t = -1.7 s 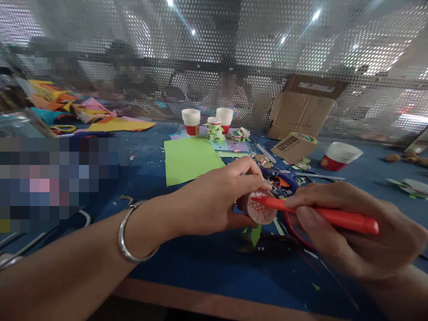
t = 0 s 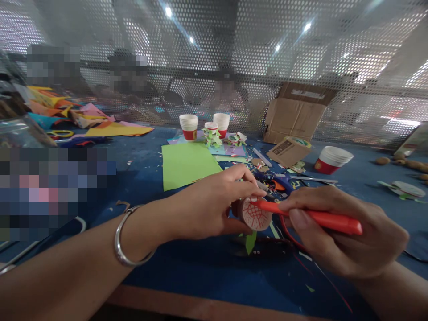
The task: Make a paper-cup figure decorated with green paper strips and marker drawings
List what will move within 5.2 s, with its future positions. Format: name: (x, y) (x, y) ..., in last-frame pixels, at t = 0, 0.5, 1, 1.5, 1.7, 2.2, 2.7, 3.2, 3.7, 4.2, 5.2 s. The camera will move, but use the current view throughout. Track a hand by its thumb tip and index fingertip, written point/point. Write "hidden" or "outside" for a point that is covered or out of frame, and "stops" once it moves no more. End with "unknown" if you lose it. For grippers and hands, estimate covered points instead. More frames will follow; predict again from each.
paper-cup figure with red pattern and green strips: (256, 214) (256, 217) (254, 210) (253, 211) (253, 211) (253, 211) (252, 209) (247, 205) (243, 215) stops
red marker: (308, 216) (306, 218) (311, 214) (308, 211) (305, 212) (307, 210) (308, 211) (321, 205) (321, 193) (318, 173) (297, 182)
left hand: (255, 232)/(272, 205) (255, 235)/(268, 209) (252, 229)/(268, 202) (253, 231)/(266, 204) (253, 230)/(265, 203) (251, 230)/(266, 204) (249, 228)/(263, 200) (245, 227)/(254, 197) (223, 211)/(241, 194) (218, 171)/(215, 175) (237, 194)/(228, 191)
right hand: (294, 209)/(286, 213) (291, 210)/(283, 214) (294, 206)/(286, 211) (294, 202)/(287, 208) (292, 203)/(285, 210) (291, 202)/(284, 204) (291, 204)/(286, 206) (303, 197)/(295, 199) (305, 184)/(300, 186) (306, 167)/(302, 171) (289, 175)/(282, 181)

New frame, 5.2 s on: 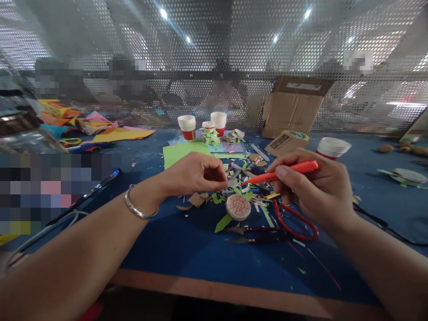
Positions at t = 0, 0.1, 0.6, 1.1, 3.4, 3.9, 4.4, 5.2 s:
paper-cup figure with red pattern and green strips: (238, 207) (238, 207) (238, 207) (238, 207) (238, 207) (238, 207) (238, 207) (230, 185)
red marker: (282, 173) (279, 174) (280, 177) (286, 165) (241, 158) stops
clear marker cap: (231, 181) (233, 182) (243, 186) (250, 177) hidden hidden hidden hidden
left hand: (231, 188)/(224, 186) (233, 188)/(227, 184) (243, 192)/(241, 186) (255, 181)/(249, 179) unknown
right hand: (276, 167)/(270, 173) (273, 169)/(267, 175) (276, 169)/(270, 173) (280, 153)/(277, 162) (281, 158)/(281, 175) (269, 169)/(272, 181) (265, 173)/(266, 183) (260, 176)/(258, 181)

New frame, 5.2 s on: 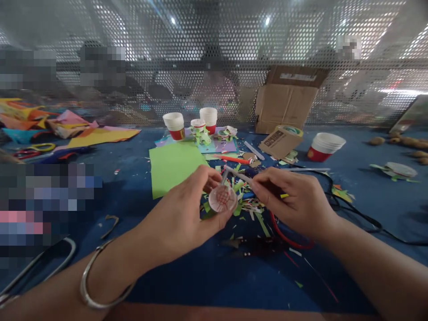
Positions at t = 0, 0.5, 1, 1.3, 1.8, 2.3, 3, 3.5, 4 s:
paper-cup figure with red pattern and green strips: (223, 199) (229, 193) (228, 198) (219, 182) (210, 178) (199, 163) (209, 167) (209, 167) (213, 173)
blue hot glue gun: (272, 185) (272, 185) (272, 185) (272, 185) (272, 185) (272, 185) (274, 181) (301, 157) (328, 151)
left hand: (230, 209)/(223, 184) (245, 209)/(224, 170) (235, 197)/(225, 188) (222, 180)/(224, 176) (218, 177)/(216, 173) (203, 163)/(204, 158) (208, 167)/(211, 161) (207, 168)/(210, 161) (210, 176)/(216, 170)
right hand: (255, 187)/(252, 191) (238, 198)/(245, 203) (238, 200)/(241, 201) (259, 174)/(260, 183) (300, 140)/(307, 151) (277, 181)/(291, 185) (277, 187)/(286, 187) (304, 158)/(305, 163) (323, 155)/(308, 157)

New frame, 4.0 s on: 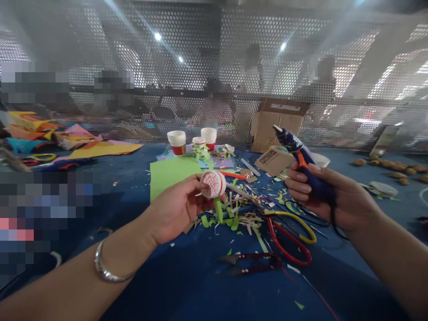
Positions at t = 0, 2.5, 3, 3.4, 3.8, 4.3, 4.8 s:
paper-cup figure with red pattern and green strips: (213, 185) (217, 193) (215, 191) (212, 185) (215, 187) (215, 187) (214, 183)
blue hot glue gun: (304, 160) hidden hidden (290, 186) (286, 189) (286, 189) (280, 179)

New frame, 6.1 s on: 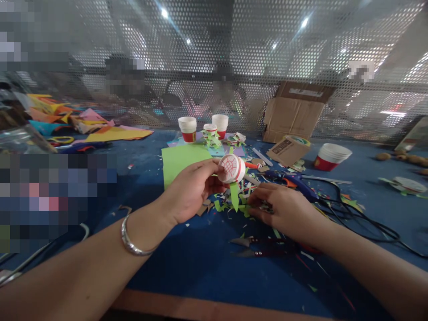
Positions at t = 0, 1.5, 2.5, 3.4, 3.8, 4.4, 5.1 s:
paper-cup figure with red pattern and green strips: (231, 169) (239, 180) (247, 195) (229, 166) (233, 169) (231, 171) (236, 192)
left hand: (227, 166)/(231, 169) (237, 176)/(235, 183) (250, 185)/(254, 188) (224, 163)/(225, 168) (227, 163)/(228, 170) (228, 167)/(226, 174) (239, 185)/(239, 193)
right hand: (251, 207)/(251, 208) (263, 199)/(262, 182) (257, 215)/(252, 174) (258, 202)/(252, 205) (248, 200)/(239, 195) (253, 198)/(248, 204) (269, 203)/(260, 202)

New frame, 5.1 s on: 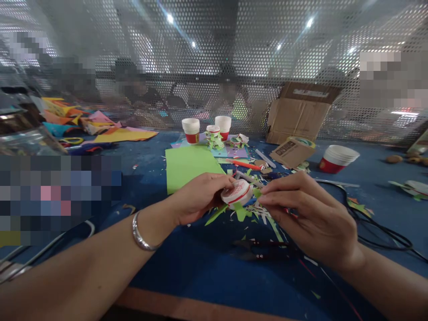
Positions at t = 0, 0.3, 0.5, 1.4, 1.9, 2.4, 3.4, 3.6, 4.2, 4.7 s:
paper-cup figure with red pattern and green strips: (237, 193) (237, 196) (237, 198) (237, 201) (237, 189) (238, 190) (255, 200) (262, 191) (234, 171) (217, 154)
left hand: (240, 187)/(240, 195) (240, 192)/(239, 199) (242, 192)/(243, 200) (243, 194)/(246, 204) (242, 184)/(244, 194) (241, 181)/(242, 187) (252, 183)/(251, 165) (249, 177)/(254, 169) (238, 169)/(239, 168) (220, 151)/(221, 154)
right hand: (270, 205)/(260, 205) (265, 209)/(255, 209) (264, 211)/(254, 210) (266, 213)/(252, 207) (262, 215)/(252, 200) (273, 201)/(263, 188) (264, 195)/(258, 187) (273, 184)/(267, 181) (273, 182)/(272, 179) (286, 184)/(288, 189)

